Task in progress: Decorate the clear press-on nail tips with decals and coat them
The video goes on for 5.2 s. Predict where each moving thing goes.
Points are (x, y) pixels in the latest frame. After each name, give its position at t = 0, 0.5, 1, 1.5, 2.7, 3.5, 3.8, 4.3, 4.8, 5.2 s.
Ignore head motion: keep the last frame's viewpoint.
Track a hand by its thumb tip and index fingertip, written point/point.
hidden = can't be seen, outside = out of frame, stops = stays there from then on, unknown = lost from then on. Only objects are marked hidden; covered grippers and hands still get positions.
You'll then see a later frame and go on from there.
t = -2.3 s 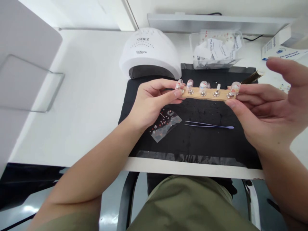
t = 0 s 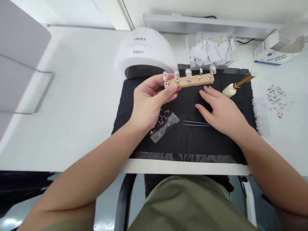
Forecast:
wooden nail display stand: (189, 81) (190, 82) (191, 82) (191, 82) (192, 84) (191, 85) (193, 94) (196, 109) (195, 108) (199, 107)
metal holder with small decorated nail tip: (166, 79) (167, 80) (168, 81) (168, 81) (170, 84) (169, 84) (176, 90) (180, 108) (179, 104) hidden
metal holder with large orange-decorated nail tip: (212, 72) (213, 76) (212, 79) (212, 80) (211, 84) (212, 85) (211, 95) (211, 114) (211, 109) hidden
clear decorated press-on nail tip: hidden hidden hidden hidden hidden (199, 111) (207, 107) (213, 101) (208, 107) (201, 119)
left hand: (180, 88)/(173, 77) (180, 88)/(173, 77) (182, 88)/(175, 77) (182, 89)/(175, 77) (183, 89)/(175, 78) (182, 89)/(176, 79) (184, 97)/(181, 87) (185, 110)/(187, 106) (182, 112)/(186, 97) (200, 118)/(202, 111)
right hand: (197, 106)/(195, 93) (201, 107)/(188, 101) (201, 107)/(189, 103) (201, 112)/(195, 113) (201, 110)/(198, 113) (201, 113)/(197, 112) (210, 111)/(204, 107) (216, 104)/(209, 99) (211, 111)/(203, 108) (202, 121)/(192, 117)

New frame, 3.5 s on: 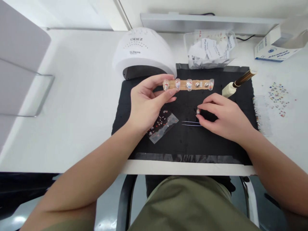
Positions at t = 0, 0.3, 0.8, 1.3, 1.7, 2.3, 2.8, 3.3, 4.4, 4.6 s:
wooden nail display stand: (189, 85) (191, 94) (195, 109) (193, 109) (196, 108) (196, 108) hidden hidden (193, 107) (194, 107)
metal holder with small decorated nail tip: (166, 85) (173, 90) (178, 108) (177, 105) hidden hidden hidden hidden hidden hidden
metal holder with large orange-decorated nail tip: (210, 84) (210, 95) (211, 114) (211, 108) hidden hidden hidden hidden (210, 108) (210, 108)
clear decorated press-on nail tip: (198, 111) (205, 108) (211, 101) (206, 108) (199, 120) (197, 112) (196, 112) (196, 115) (202, 106) (203, 105)
left hand: (179, 89)/(173, 79) (182, 97)/(179, 87) (183, 110)/(185, 107) (181, 113)/(184, 97) (198, 119)/(200, 112) (197, 116)/(193, 114) (197, 117)/(195, 121) (196, 119)/(195, 122) (189, 125)/(200, 111) (191, 126)/(203, 110)
right hand: (200, 113)/(196, 112) (208, 112)/(202, 108) (215, 104)/(207, 99) (209, 111)/(201, 108) (201, 121)/(189, 118) (203, 112)/(196, 112) (197, 118)/(193, 114) (197, 118)/(191, 116) (203, 108)/(200, 108) (204, 107)/(201, 108)

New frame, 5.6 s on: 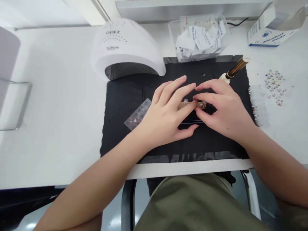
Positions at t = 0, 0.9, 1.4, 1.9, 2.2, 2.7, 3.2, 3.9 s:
left hand: (192, 122)/(198, 107) (197, 114)/(194, 109) (196, 113)/(193, 110) (197, 113)/(196, 108) (199, 113)/(197, 109) (197, 111)/(193, 110) stops
right hand: (199, 104)/(192, 105) (198, 102)/(193, 108) (198, 103)/(194, 109) (200, 103)/(193, 103) (204, 99)/(193, 103) (210, 103)/(199, 114) (209, 101)/(199, 114) (210, 98)/(190, 107)

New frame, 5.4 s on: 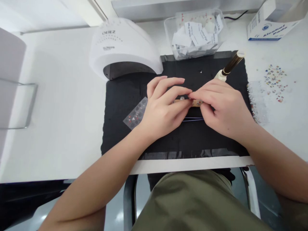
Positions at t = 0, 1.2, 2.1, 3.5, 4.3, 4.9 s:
wooden nail display stand: (184, 101) (182, 103) (175, 86) (163, 78) (143, 62) (144, 65)
metal holder with small decorated nail tip: hidden (164, 102) (148, 85) (136, 77) (115, 66) (116, 67)
metal holder with large orange-decorated nail tip: (199, 102) (200, 101) (201, 74) (186, 102) (191, 100) (191, 100)
clear decorated press-on nail tip: hidden (190, 100) (180, 79) hidden hidden hidden
left hand: (187, 103)/(189, 105) (169, 106)/(169, 87) (159, 94)/(147, 75) (149, 91)/(133, 67) (132, 78)/(113, 60) (134, 78)/(109, 59)
right hand: (203, 98)/(188, 105) (218, 95)/(208, 93) (200, 88)/(201, 83) (187, 104)/(185, 105) (195, 83)/(184, 83) (177, 72)/(177, 74)

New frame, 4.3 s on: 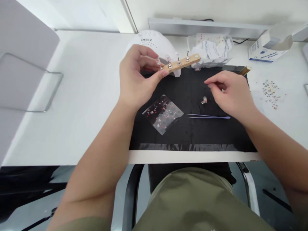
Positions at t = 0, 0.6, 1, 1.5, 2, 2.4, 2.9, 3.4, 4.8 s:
wooden nail display stand: (180, 64) (180, 66) (181, 68) (188, 66) (198, 73) (198, 75) (201, 80) (201, 81) (207, 112)
metal holder with small decorated nail tip: (159, 64) (159, 65) (161, 67) (165, 64) (175, 71) (178, 72) (180, 76) (180, 76) (193, 110)
clear decorated press-on nail tip: hidden hidden hidden (220, 105) (216, 103) (216, 102) (214, 100) (212, 101) (226, 99)
left hand: (170, 75)/(157, 60) (169, 75)/(156, 59) (170, 77)/(157, 60) (177, 79)/(163, 60) (184, 89)/(172, 65) (184, 92)/(179, 66) (187, 95)/(177, 68) (187, 93)/(177, 68) (193, 114)/(194, 104)
right hand: (212, 85)/(202, 84) (193, 77)/(193, 78) (190, 73)/(194, 74) (222, 102)/(219, 101) (217, 104)/(213, 104) (216, 107)/(213, 104) (218, 102)/(213, 103) (216, 103)/(210, 104) (226, 106)/(222, 103)

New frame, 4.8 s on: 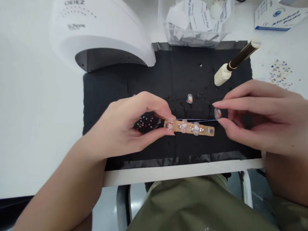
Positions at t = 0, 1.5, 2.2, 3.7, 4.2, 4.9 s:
metal holder with small decorated nail tip: (169, 126) (165, 133) hidden hidden hidden hidden
clear decorated press-on nail tip: (218, 114) (197, 131) (197, 131) (198, 131) (200, 133) (200, 130)
blue-purple tweezers: (198, 120) (198, 120) (198, 120) (198, 120) (199, 121) (204, 111)
left hand: (170, 131)/(169, 118) (167, 133)/(170, 128) (184, 152)/(185, 130) (193, 157)/(196, 137) (194, 161)/(202, 136) (194, 160)/(200, 140)
right hand: (219, 117)/(212, 114) (201, 133)/(197, 135) (201, 133)/(195, 134) (203, 132)/(199, 136) (211, 121)/(203, 123) (217, 115)/(210, 120)

